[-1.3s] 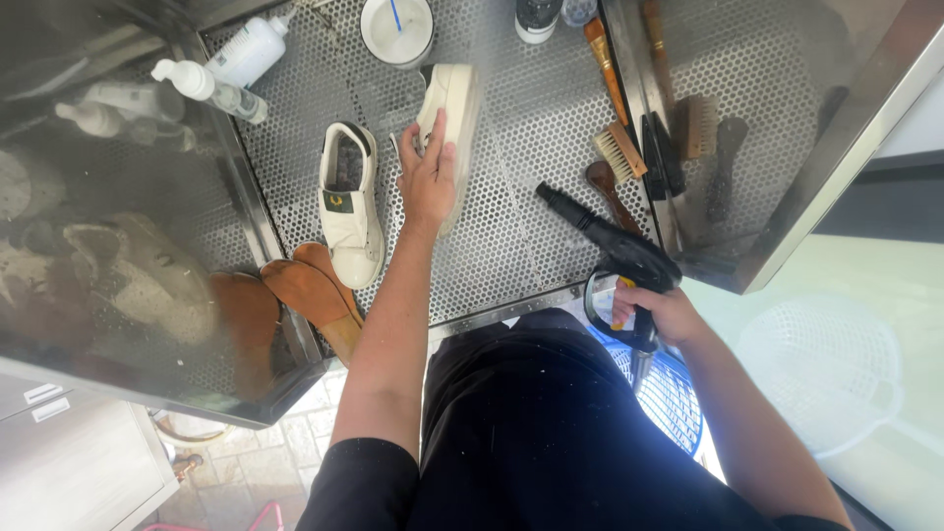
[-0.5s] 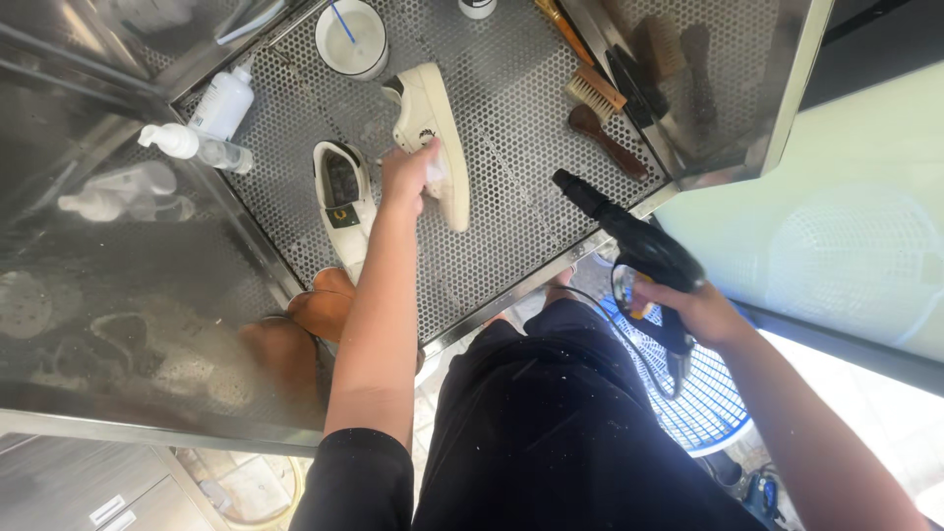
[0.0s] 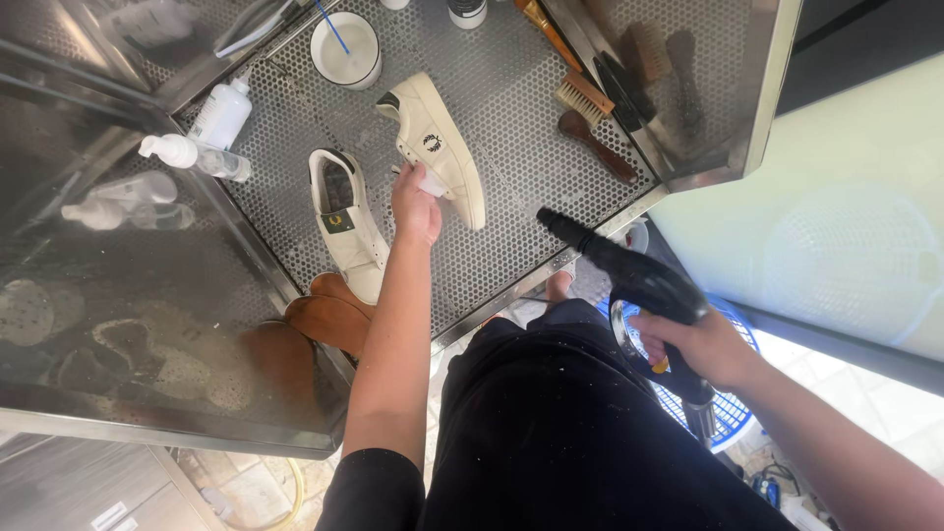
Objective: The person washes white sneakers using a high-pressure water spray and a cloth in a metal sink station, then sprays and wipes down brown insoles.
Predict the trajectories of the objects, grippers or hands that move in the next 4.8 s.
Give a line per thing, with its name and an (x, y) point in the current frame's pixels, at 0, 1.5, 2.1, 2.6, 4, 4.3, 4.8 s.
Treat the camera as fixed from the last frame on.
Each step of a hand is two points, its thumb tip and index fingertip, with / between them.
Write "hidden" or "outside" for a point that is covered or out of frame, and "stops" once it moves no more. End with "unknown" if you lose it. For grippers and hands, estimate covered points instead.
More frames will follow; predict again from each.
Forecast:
white sneaker with green heel tab: (438, 148) (421, 163) (421, 169) (455, 172) (435, 175) (418, 158) (428, 159)
black spray gun with yellow trigger: (642, 280) (655, 216) (634, 241) (661, 243) (643, 236) (602, 259) (615, 246)
left hand: (419, 164)/(422, 145) (457, 218)/(439, 193) (461, 235)/(393, 207) (458, 204)/(425, 191) (435, 181)/(444, 170) (393, 148)/(394, 117) (407, 169)/(394, 174)
right hand: (632, 321)/(655, 345) (657, 251)/(654, 258) (638, 276)/(648, 287) (660, 277)/(656, 280) (643, 278)/(636, 276) (601, 301)/(602, 294) (612, 286)/(614, 280)

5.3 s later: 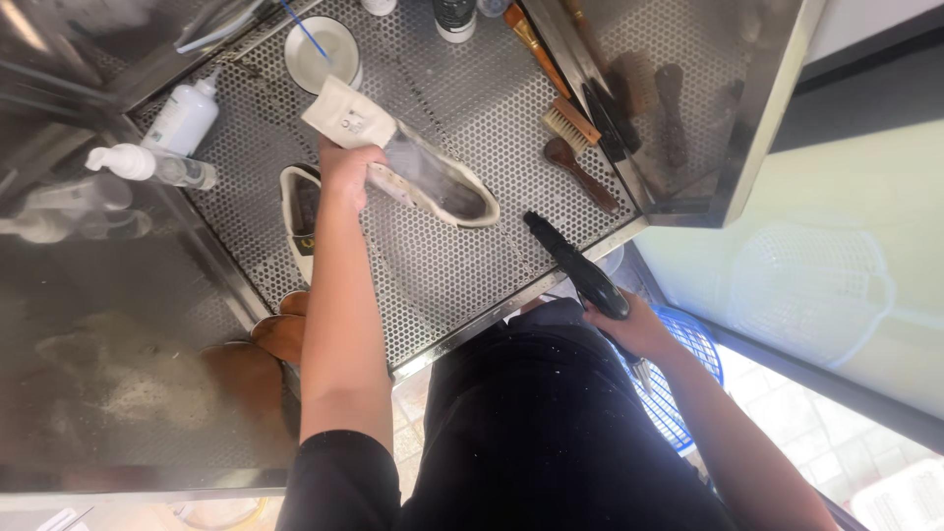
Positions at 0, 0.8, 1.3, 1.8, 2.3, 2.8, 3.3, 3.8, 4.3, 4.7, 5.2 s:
white sneaker with green heel tab: (410, 165) (326, 150) (347, 171) (409, 211) (417, 221) (415, 223) (426, 226) (437, 198) (454, 213) stops
black spray gun with yellow trigger: (587, 277) (574, 259) (575, 263) (591, 238) (563, 214) (532, 204) (537, 206) (562, 209) (505, 249) (484, 234) (489, 220)
left hand: (383, 154)/(355, 114) (379, 181)/(364, 191) (338, 169)/(263, 165) (392, 201)/(343, 185) (415, 239)/(398, 224) (423, 236)/(415, 213) (431, 218)/(431, 194) (414, 209)/(415, 219) (426, 255)/(380, 196) (449, 250)/(424, 192) (452, 245)/(423, 190)
right hand: (586, 318)/(591, 308) (582, 305)/(585, 283) (587, 309)/(588, 289) (592, 278)/(594, 269) (561, 247)/(568, 244) (533, 240)/(552, 229) (540, 247)/(551, 233) (560, 254)/(564, 245) (521, 282)/(525, 278) (485, 260)/(493, 260) (494, 249)/(514, 255)

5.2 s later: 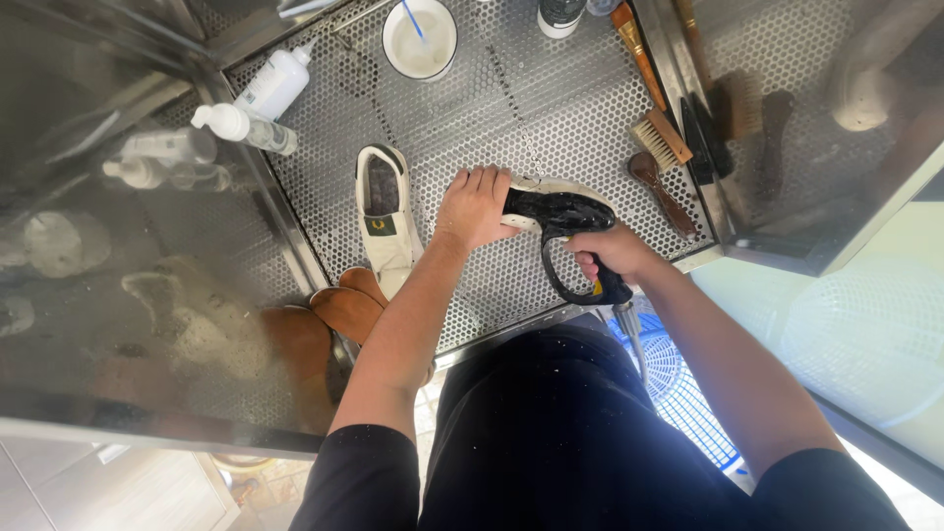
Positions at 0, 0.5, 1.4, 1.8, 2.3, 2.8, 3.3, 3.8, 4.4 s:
white sneaker with green heel tab: (534, 199) (533, 196) (539, 198) (536, 195) (523, 156) (520, 122) (544, 126) (599, 214) (616, 225)
black spray gun with yellow trigger: (568, 215) (567, 201) (579, 213) (694, 225) (695, 197) (669, 194) (676, 176) (578, 262) (578, 262)
left hand: (518, 232)/(501, 172) (516, 230)/(498, 173) (507, 226)/(508, 168) (455, 185)/(461, 164) (489, 195)/(506, 188) (539, 191)/(568, 195) (491, 202)/(497, 174) (503, 207)/(514, 179) (506, 186)/(517, 162)
right hand: (565, 245)/(585, 255) (566, 238)/(588, 244) (580, 252)/(580, 262) (679, 275)/(674, 264) (670, 242)/(671, 224) (652, 221)/(662, 213) (671, 204)/(733, 150) (587, 262)/(623, 161) (609, 292)/(649, 177)

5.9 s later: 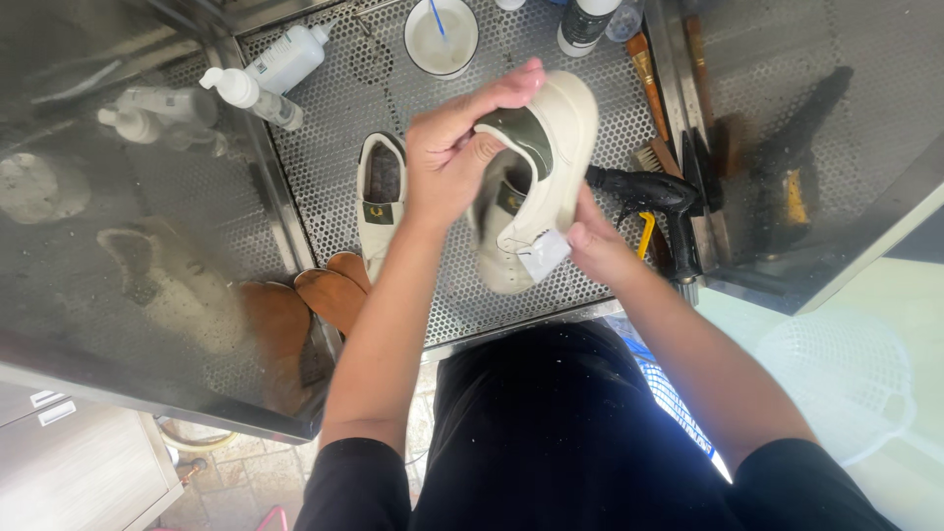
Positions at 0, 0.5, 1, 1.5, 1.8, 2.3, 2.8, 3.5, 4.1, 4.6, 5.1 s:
white sneaker with green heel tab: (534, 177) (560, 157) (539, 170) (536, 231) (533, 236) (561, 238) (568, 231) (564, 233) (559, 217) (549, 228) (536, 238)
brown insole: (352, 273) (352, 273) (357, 295) (382, 295) (455, 228) (531, 267) (545, 251) (530, 223) (546, 220) (531, 230) (525, 229)
left hand: (519, 128)/(527, 88) (401, 248)/(400, 238) (388, 356)/(370, 339) (404, 289)/(387, 286) (487, 213)/(465, 193) (536, 227)/(539, 188) (539, 188)/(540, 178) (532, 317)/(545, 255) (544, 292)/(554, 247) (540, 305)/(537, 267) (561, 303)/(560, 219)
right hand: (576, 226)/(555, 162) (564, 208)/(603, 129) (553, 208)/(564, 137) (575, 183)/(503, 202) (576, 189)/(523, 201) (591, 196)/(543, 196) (590, 193)/(541, 190) (594, 197)/(541, 199) (603, 194)/(553, 193) (588, 200)/(542, 204) (576, 205)/(530, 210)

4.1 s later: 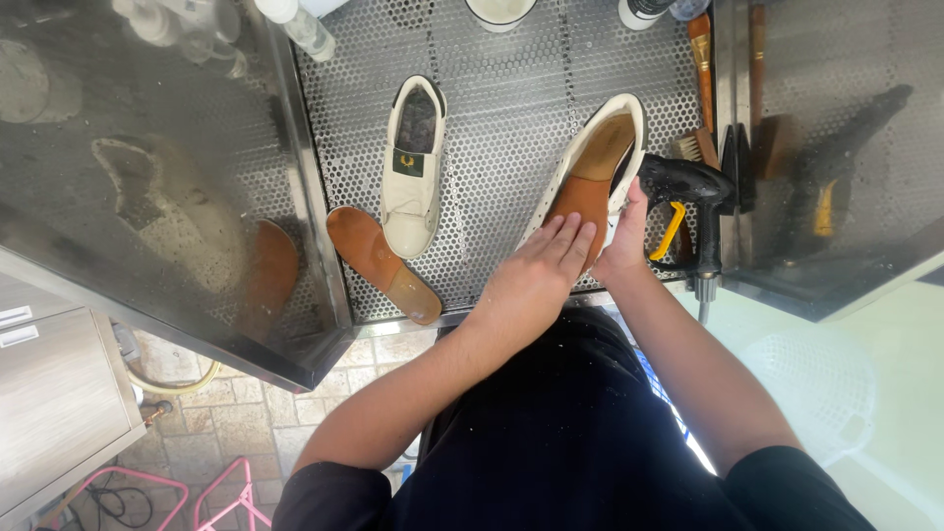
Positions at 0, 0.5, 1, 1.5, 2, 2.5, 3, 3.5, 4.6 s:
white sneaker with green heel tab: (587, 195) (575, 205) (560, 213) (549, 204) (547, 197) (541, 193) (530, 217) (529, 217) (520, 217)
brown insole: (587, 192) (567, 202) (557, 200) (540, 201) (538, 193) (534, 189) (528, 206) (522, 209) (445, 250)
left hand: (566, 268)/(585, 223) (558, 281)/(561, 242) (578, 283)/(592, 196) (562, 238)/(565, 189) (563, 236)/(567, 175) (561, 229)/(562, 167) (544, 254)/(547, 197) (543, 255)/(544, 204) (453, 256)/(440, 209)
right hand: (638, 178)/(586, 169) (621, 182)/(571, 179) (606, 185)/(557, 183) (573, 193)/(607, 168) (570, 158)/(586, 154) (568, 142)/(582, 155) (550, 178)/(564, 188) (548, 178)/(566, 185) (574, 158)/(572, 163)

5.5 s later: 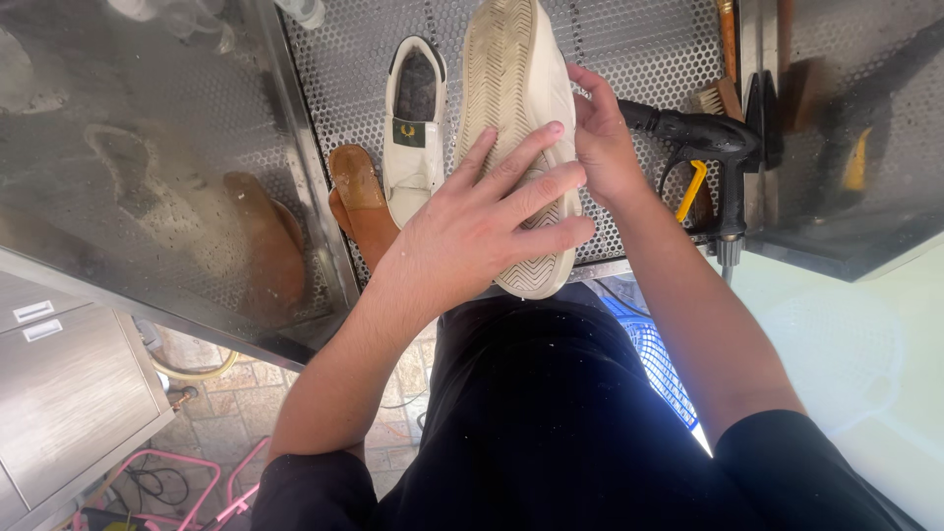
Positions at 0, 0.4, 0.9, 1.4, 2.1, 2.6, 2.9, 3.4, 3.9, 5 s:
white sneaker with green heel tab: (519, 148) (517, 169) (426, 154) (440, 180) (437, 181) (440, 184) (439, 189) (438, 187) (440, 187) (490, 149)
left hand: (535, 235)/(583, 223) (513, 271)/(524, 204) (406, 254)/(338, 127) (432, 267)/(387, 142) (415, 265)/(390, 143) (406, 272)/(389, 140) (406, 271)/(390, 140) (406, 270)/(386, 143) (403, 279)/(380, 151) (602, 172)/(591, 172)
right hand: (552, 122)/(566, 68) (560, 121)/(562, 85) (579, 122)/(610, 84) (555, 174)/(559, 162) (557, 187)/(555, 157) (553, 194)/(537, 166) (553, 193)/(541, 163) (552, 194)/(541, 135) (575, 187)/(575, 147) (628, 195)/(620, 101)

